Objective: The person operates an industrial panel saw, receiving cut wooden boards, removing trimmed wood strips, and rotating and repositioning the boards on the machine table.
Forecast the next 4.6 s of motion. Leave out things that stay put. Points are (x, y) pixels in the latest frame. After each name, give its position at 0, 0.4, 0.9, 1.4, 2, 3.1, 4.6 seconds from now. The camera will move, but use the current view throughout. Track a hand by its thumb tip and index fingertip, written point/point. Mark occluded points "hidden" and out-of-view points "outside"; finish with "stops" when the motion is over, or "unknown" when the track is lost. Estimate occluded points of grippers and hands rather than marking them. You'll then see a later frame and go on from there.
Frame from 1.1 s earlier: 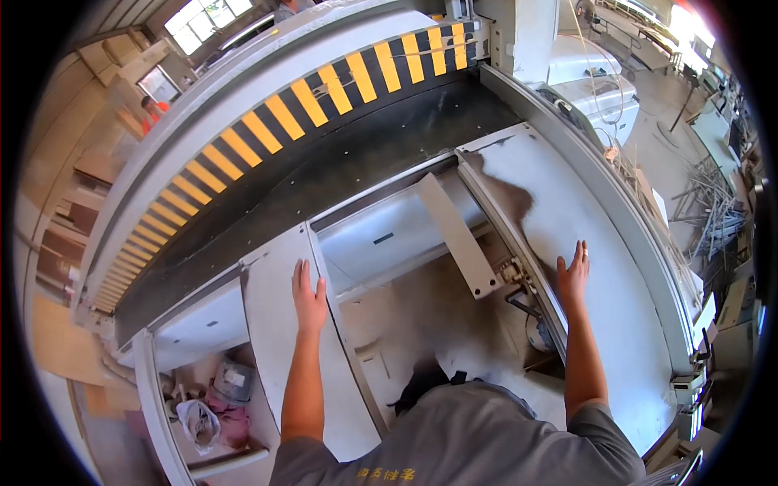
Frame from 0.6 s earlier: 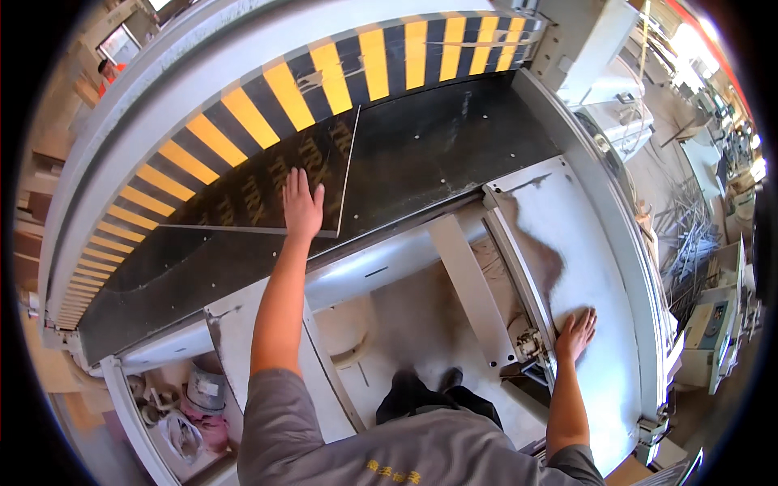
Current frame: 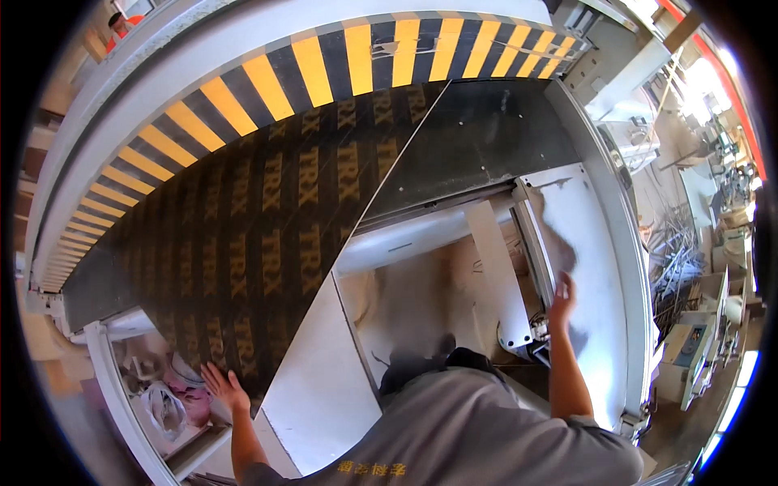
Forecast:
large dark board with yellow TRX lettering: (261, 213) (274, 223) (324, 250) (409, 317) (452, 315) (439, 143) (421, 92)
left hand: (229, 372)/(207, 364) (211, 407)/(195, 414) (239, 401)/(216, 402) (323, 433)/(296, 421) (402, 422)/(382, 398) (384, 268)/(368, 227) (333, 115)/(316, 106)
right hand: (554, 283)/(556, 275) (406, 220)/(403, 222) (429, 292)/(433, 294) (482, 368)/(480, 374) (506, 342)/(524, 319) (478, 196)/(496, 174) (546, 210)/(567, 207)

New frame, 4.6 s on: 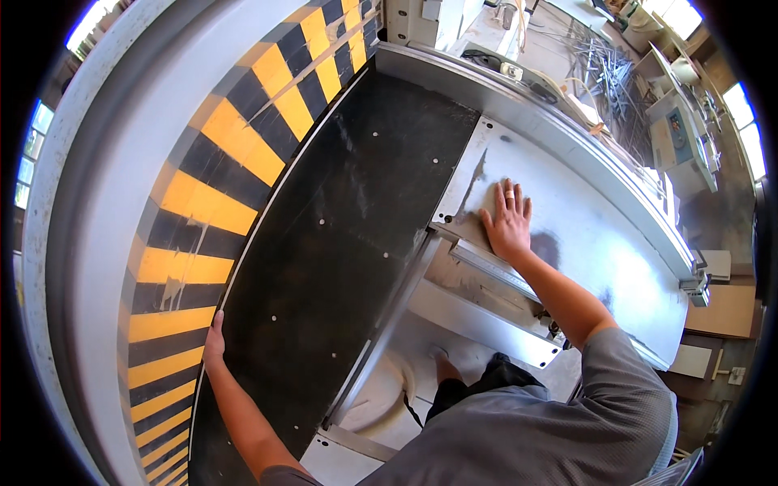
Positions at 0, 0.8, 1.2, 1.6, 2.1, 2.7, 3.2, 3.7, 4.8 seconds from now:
large dark board with yellow TRX lettering: (260, 219) (251, 367) (251, 367) (251, 367) (251, 367) (251, 367) hidden hidden hidden
left hand: (222, 310)/(204, 308) (267, 308)/(246, 293) (313, 395)/(294, 387) (377, 483)/outside (401, 473)/(383, 480) (416, 474)/(400, 478) (541, 484)/(532, 481) outside unknown
right hand: (485, 209)/(503, 183) (482, 204)/(499, 177) (501, 212)/(514, 185) (505, 235)/(509, 208) (562, 275)/(570, 251) (618, 322)/(628, 301) (650, 373)/(635, 389) outside outside

